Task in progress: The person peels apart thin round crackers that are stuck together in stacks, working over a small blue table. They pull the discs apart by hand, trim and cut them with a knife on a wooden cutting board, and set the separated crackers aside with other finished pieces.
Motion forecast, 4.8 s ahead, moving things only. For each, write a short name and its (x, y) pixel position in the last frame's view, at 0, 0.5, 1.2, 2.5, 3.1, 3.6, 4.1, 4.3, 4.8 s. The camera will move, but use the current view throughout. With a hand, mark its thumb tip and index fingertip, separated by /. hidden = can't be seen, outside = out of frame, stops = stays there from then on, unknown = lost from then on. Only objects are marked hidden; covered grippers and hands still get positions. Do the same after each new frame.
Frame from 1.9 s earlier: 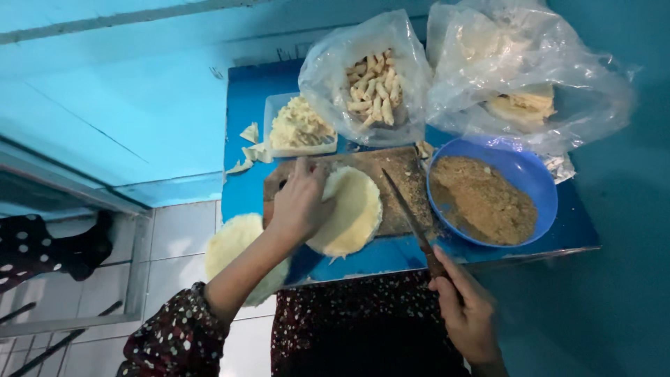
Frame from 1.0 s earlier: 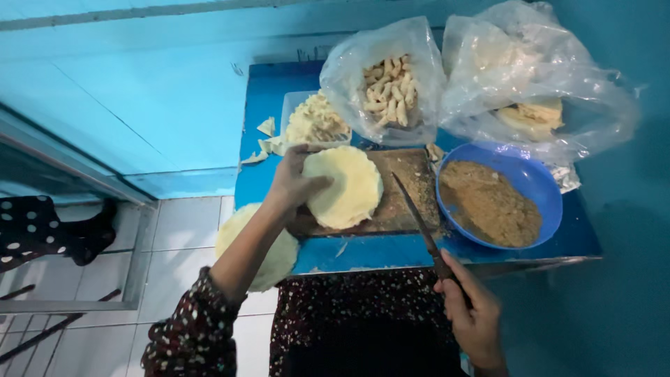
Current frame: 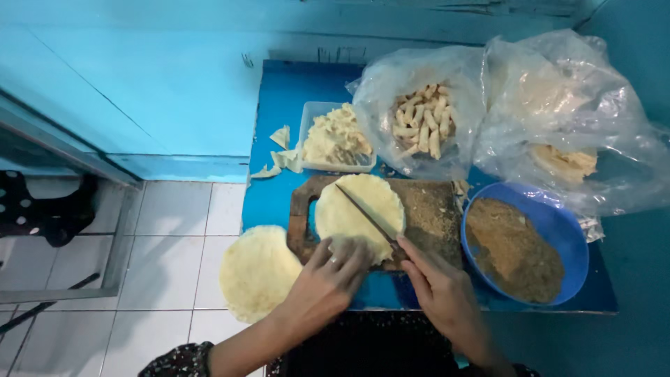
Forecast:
long knife with brown wooden handle: (389, 242) (389, 246) (386, 251) (373, 240) (366, 223) (383, 234) (384, 243) (381, 241) (395, 258)
left hand: (352, 285)/(366, 255) (354, 299)/(366, 260) (283, 225)/(294, 198) (329, 231)/(345, 213) (331, 218)/(343, 198) (346, 207)/(346, 197) (339, 226)/(350, 205) (336, 224)/(348, 202) (339, 220)/(351, 201)
right hand: (404, 266)/(400, 235) (401, 274)/(395, 242) (397, 283)/(392, 248) (384, 271)/(377, 237) (382, 258)/(375, 225) (403, 273)/(392, 238) (410, 279)/(394, 247) (403, 283)/(391, 251) (417, 290)/(404, 258)

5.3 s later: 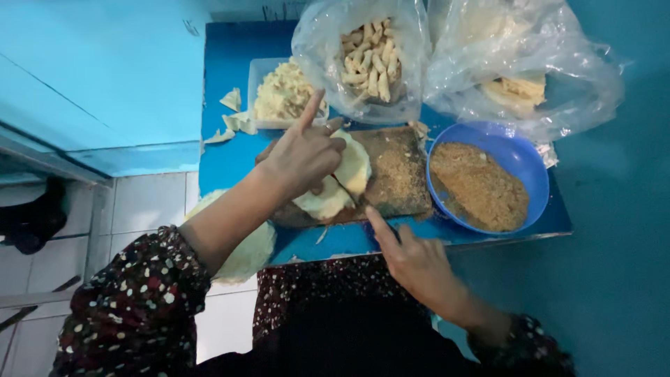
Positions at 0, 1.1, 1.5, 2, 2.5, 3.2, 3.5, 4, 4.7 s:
long knife with brown wooden handle: (359, 205) (389, 220) (402, 238) (365, 213) (363, 217) (368, 222) (367, 224) (377, 213) (414, 249)
left hand: (311, 184)/(320, 165) (310, 192)/(331, 146) (312, 198)/(344, 150) (317, 204)/(296, 124) (314, 241)/(327, 208) (326, 254)/(325, 212) (324, 255)/(322, 210) (311, 239)/(320, 206) (316, 239)/(323, 205)
right hand: (387, 245)/(372, 213) (424, 265)/(412, 225) (443, 284)/(430, 246) (380, 239)/(370, 203) (384, 249)/(372, 213) (395, 257)/(384, 220) (392, 265)/(382, 231) (412, 248)/(400, 215) (449, 292)/(437, 257)

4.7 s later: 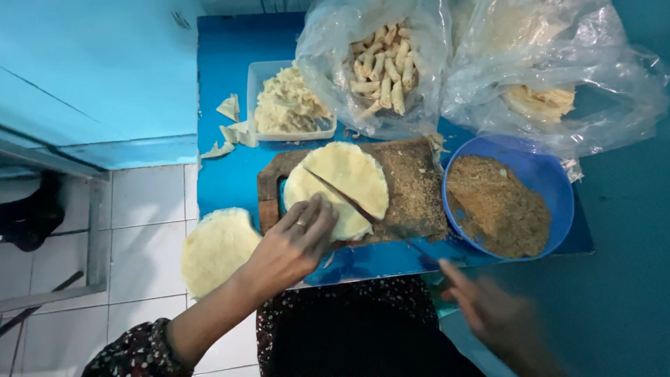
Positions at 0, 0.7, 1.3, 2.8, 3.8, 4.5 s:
long knife with brown wooden handle: (421, 251) (367, 215) (366, 214) (410, 234) (495, 105) (510, 115)
stack of thin pale yellow round crackers: (335, 192) (340, 194) (339, 192) (339, 192) (341, 186) (355, 197)
left hand: (321, 247)/(328, 212) (328, 232)/(313, 197) (328, 236)/(314, 203) (301, 180)/(304, 166) (314, 182)/(293, 157) (336, 212)/(335, 150)
right hand: (456, 297)/(445, 261) (385, 242)/(376, 206) (386, 246)/(371, 212) (447, 275)/(438, 231) (506, 112)/(503, 82) (507, 139)/(518, 106)

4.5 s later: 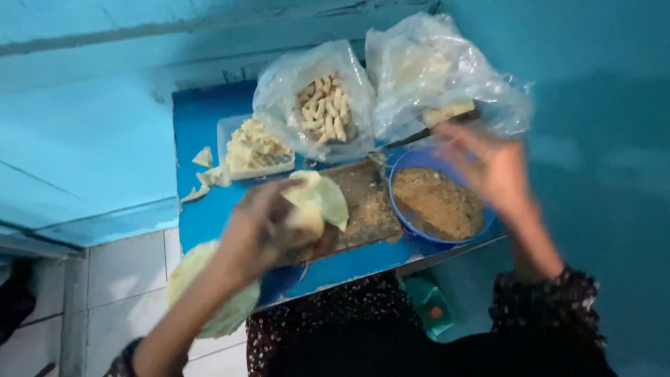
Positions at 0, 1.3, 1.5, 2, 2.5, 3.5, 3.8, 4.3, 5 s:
stack of thin pale yellow round crackers: (313, 205) (320, 190) (325, 191) (325, 194) (319, 191) (286, 197) (280, 205) (306, 209) (299, 211)
left hand: (309, 237)/(300, 183) (317, 171)/(325, 132) (318, 175)/(326, 149) (321, 188)/(313, 165) (315, 192)/(306, 160) (274, 211)/(274, 127) (285, 227)/(274, 129) (295, 221)/(296, 193) (276, 242)/(289, 221)
right hand: (437, 152)/(438, 125) (358, 181)/(355, 149) (357, 193)/(350, 177) (343, 198)/(357, 183) (330, 196)/(344, 171) (313, 180)/(282, 89) (304, 186)/(258, 100) (320, 203)/(300, 157) (339, 223)/(322, 209)

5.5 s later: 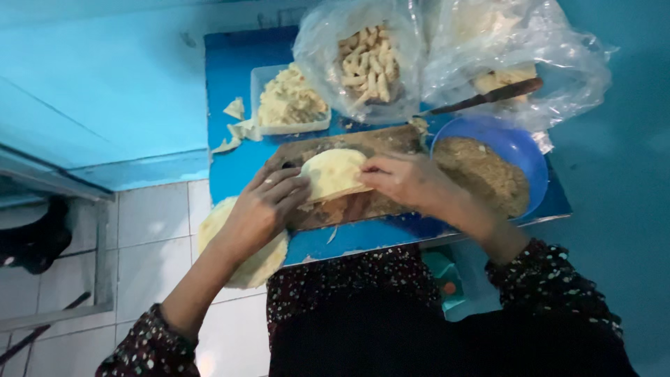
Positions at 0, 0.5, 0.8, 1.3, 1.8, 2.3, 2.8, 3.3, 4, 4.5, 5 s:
long knife with brown wooden handle: (482, 98) (478, 100) (475, 98) (532, 182) (477, 206) (460, 216) (425, 153) (379, 148) (331, 147) (333, 128) (330, 119)
stack of thin pale yellow round crackers: (334, 174) (333, 177) (337, 177) (341, 177) (331, 165) (329, 159) (337, 160) (341, 163) (342, 165) (341, 153) (333, 146)
left hand: (294, 211)/(305, 192) (301, 191)/(294, 174) (308, 194)/(299, 173) (311, 191)/(318, 163) (317, 182)/(320, 138) (317, 177)/(308, 162) (322, 177)/(330, 136) (327, 180)/(311, 136) (331, 168)/(320, 162) (344, 176)/(326, 142) (339, 190)/(337, 177)
right hand: (367, 188)/(361, 178) (526, 96)/(502, 79) (519, 101)/(512, 85) (518, 231)/(503, 204) (478, 250)/(458, 231) (468, 254)/(446, 237) (409, 206)/(418, 181) (380, 176)/(396, 151) (353, 179)/(351, 142) (364, 142)/(358, 125) (364, 139)/(363, 120)

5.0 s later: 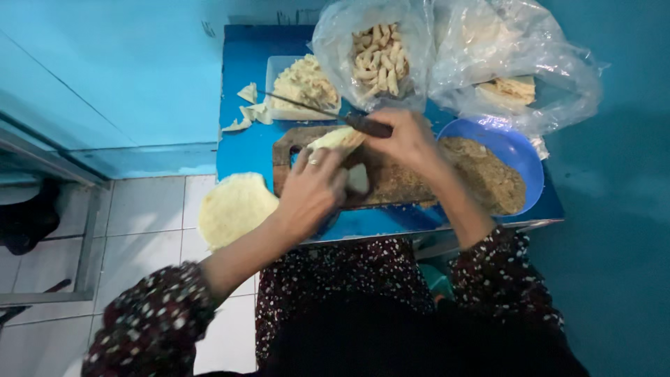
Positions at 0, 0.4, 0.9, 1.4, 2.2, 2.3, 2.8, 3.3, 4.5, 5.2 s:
long knife with brown wooden handle: (337, 116) (369, 115) (375, 97) (351, 105) (386, 84) (381, 88) (385, 83) (355, 122) (385, 188) (372, 213)
stack of thin pale yellow round crackers: (337, 143) (338, 159) (347, 162) (352, 163) (352, 162) (352, 163) (347, 165) (344, 163) (346, 172) (348, 181)
left hand: (340, 186)/(339, 173) (284, 163)/(291, 167) (327, 186)/(325, 160) (362, 181)/(359, 177) (346, 160)/(341, 136) (344, 164)/(345, 125) (342, 163)/(339, 117) (328, 169)/(337, 147) (308, 210)/(321, 192) (301, 222)/(315, 204)
right hand: (368, 140)/(367, 122) (376, 159)/(375, 145) (371, 158)/(374, 144) (376, 159)/(373, 144) (391, 145)/(392, 131) (383, 150)/(385, 136) (369, 141)/(376, 134) (357, 143)/(374, 134) (400, 221)/(405, 211) (381, 251)/(387, 215)

